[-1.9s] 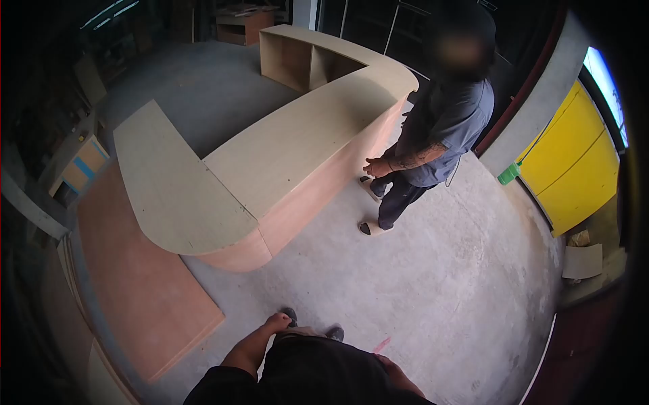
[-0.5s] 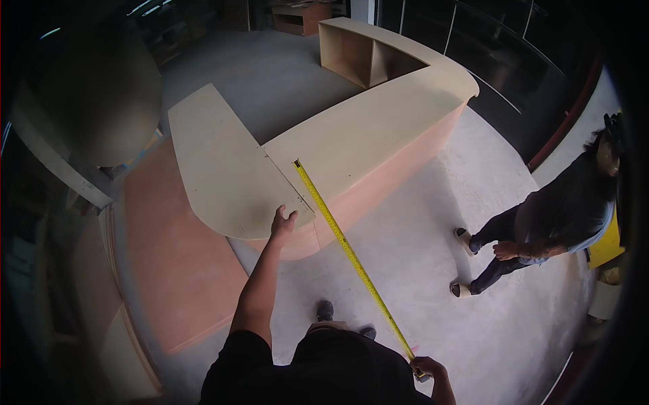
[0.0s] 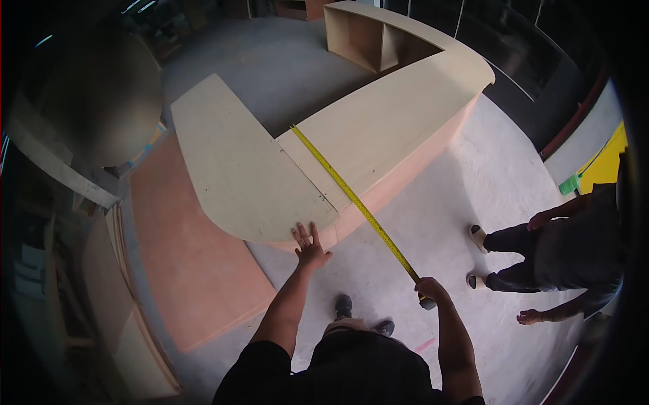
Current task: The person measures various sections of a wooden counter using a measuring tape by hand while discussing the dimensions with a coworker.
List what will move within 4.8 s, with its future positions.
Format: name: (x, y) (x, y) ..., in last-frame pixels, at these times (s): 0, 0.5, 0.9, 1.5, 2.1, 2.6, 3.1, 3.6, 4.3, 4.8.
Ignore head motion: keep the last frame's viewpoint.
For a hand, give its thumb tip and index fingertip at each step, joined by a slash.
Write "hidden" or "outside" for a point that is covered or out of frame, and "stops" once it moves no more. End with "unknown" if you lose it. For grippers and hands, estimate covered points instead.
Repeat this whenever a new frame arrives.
right hand: (417, 290)/(415, 290) (427, 285)/(426, 287) stops

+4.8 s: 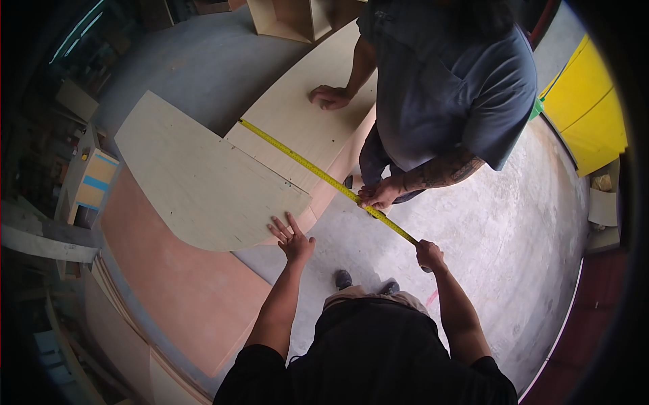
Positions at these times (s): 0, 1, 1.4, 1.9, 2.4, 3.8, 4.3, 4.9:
yellow tape measure: (340, 187) (333, 194) (327, 204) stops
right hand: (418, 247)/(420, 250) (415, 251)/(417, 255) (416, 256)/(418, 260) (413, 259)/(414, 262) stops

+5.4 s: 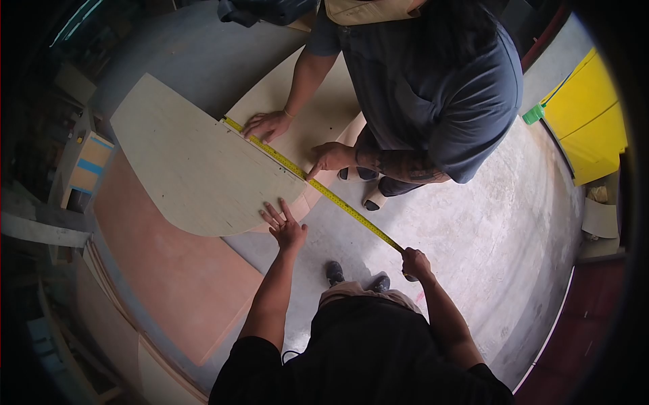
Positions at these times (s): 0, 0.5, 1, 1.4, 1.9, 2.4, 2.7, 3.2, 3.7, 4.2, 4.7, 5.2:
right hand: (403, 254)/(406, 258) (403, 256)/(405, 261) (404, 261)/(406, 261) (403, 262)/(405, 260) (401, 265)/(403, 261) (397, 269)/(400, 266) (402, 260)/(405, 260) stops

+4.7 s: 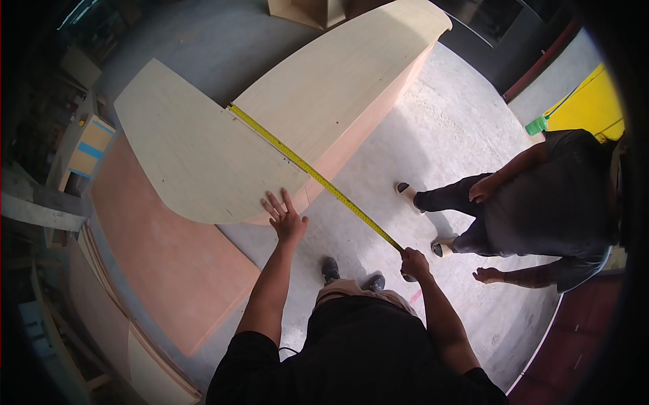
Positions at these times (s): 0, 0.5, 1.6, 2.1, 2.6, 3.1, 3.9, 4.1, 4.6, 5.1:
yellow tape measure: (328, 185) (328, 186) (326, 184) (330, 186) (343, 172) (354, 197) (370, 223) (377, 230) (385, 236) (389, 241)
left hand: (303, 219)/(282, 191) (303, 219)/(282, 191) (303, 219)/(282, 191) (303, 219)/(282, 191) (305, 219)/(284, 191) (307, 221)/(287, 192) (401, 344)/(398, 334) outside/(435, 396) outside outside/(480, 389)
right hand: (402, 253)/(405, 259) (404, 255)/(406, 261) (404, 262)/(405, 261) (404, 266)/(403, 263) (402, 272)/(401, 274) (414, 284)/(413, 286) (433, 293)/(431, 294) (436, 293)/(434, 294) stops

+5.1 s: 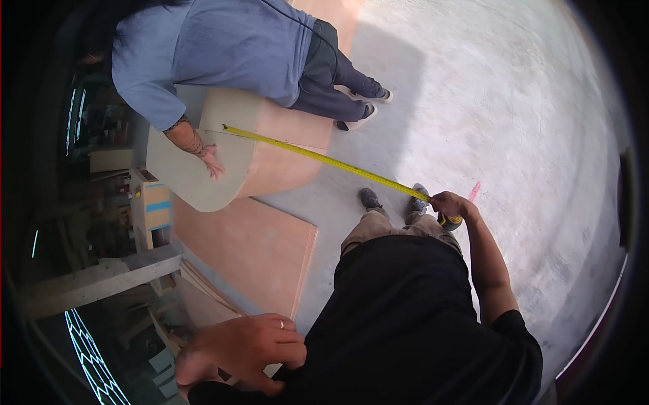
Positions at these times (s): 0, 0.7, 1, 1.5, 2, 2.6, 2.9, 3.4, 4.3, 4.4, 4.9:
yellow tape measure: (339, 165) (347, 171) (338, 173) (308, 171) (250, 153) (192, 116) (197, 169) (199, 194) (201, 206) (204, 205) (182, 179)
left hand: (283, 384)/(292, 365) (296, 343)/(299, 325) (206, 373)/(230, 357) (195, 340)/(204, 322) (209, 252)/(212, 244) (206, 191)/(213, 190) (196, 225)/(202, 228) (180, 243)/(183, 247) (188, 247)/(191, 251) (189, 249)/(192, 253) (177, 232)/(181, 236)
right hand: (432, 202)/(435, 209) (443, 220)/(447, 230) (429, 229)/(435, 239) (376, 234)/(384, 247) (306, 192)/(317, 203) (200, 166)/(205, 169) (210, 161)/(212, 157) (206, 179)/(203, 162) unknown

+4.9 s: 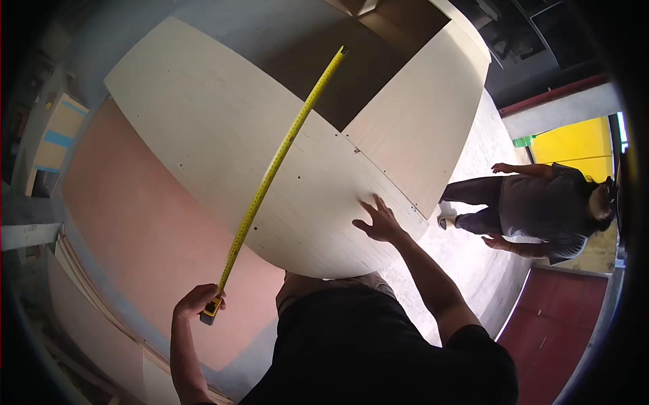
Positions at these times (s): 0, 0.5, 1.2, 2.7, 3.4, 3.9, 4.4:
yellow tape measure: (266, 182) (415, 174) (431, 203) (332, 177) (338, 176) (341, 173) (345, 171)
left hand: (217, 288)/(222, 297) (411, 246)/(404, 242) (426, 211)/(423, 187) (325, 236)/(329, 252) (335, 237)/(335, 250) unknown
right hand: (355, 224)/(363, 201) (436, 245)/(432, 253) (463, 241)/(461, 246) (396, 230)/(393, 240) (448, 208)/(450, 197) unknown

